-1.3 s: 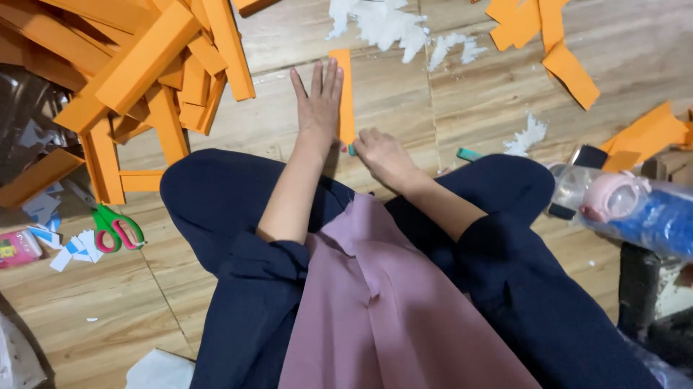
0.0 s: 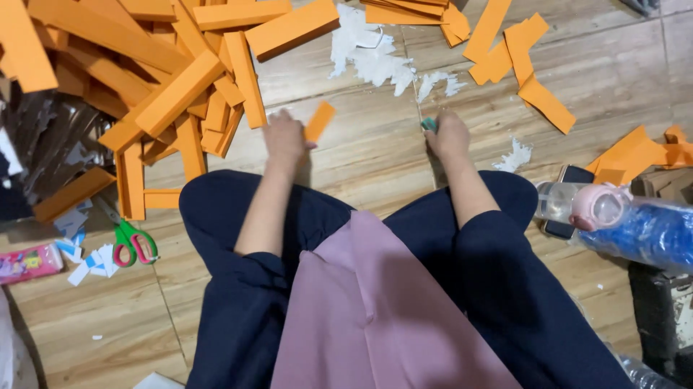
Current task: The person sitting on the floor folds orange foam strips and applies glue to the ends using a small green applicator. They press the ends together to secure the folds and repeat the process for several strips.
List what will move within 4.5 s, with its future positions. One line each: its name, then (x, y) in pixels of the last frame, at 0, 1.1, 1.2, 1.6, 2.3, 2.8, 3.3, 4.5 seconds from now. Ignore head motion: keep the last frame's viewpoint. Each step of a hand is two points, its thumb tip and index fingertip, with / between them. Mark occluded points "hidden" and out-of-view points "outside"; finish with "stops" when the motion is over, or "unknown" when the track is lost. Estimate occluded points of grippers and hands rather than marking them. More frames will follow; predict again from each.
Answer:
small green applicator: (429, 125) (404, 134) (399, 128) (451, 98) (472, 106) stops
orange foam strip: (292, 28) (292, 28) (292, 28) (299, 24) (295, 15) (356, 111) (360, 127) (357, 134)
right hand: (425, 132)/(436, 123) (400, 144)/(410, 124) (394, 136)/(404, 120) (457, 119)/(455, 94) (441, 83)/(455, 62) (358, 112)/(357, 110) (349, 135)/(360, 140) (353, 139)/(358, 137)

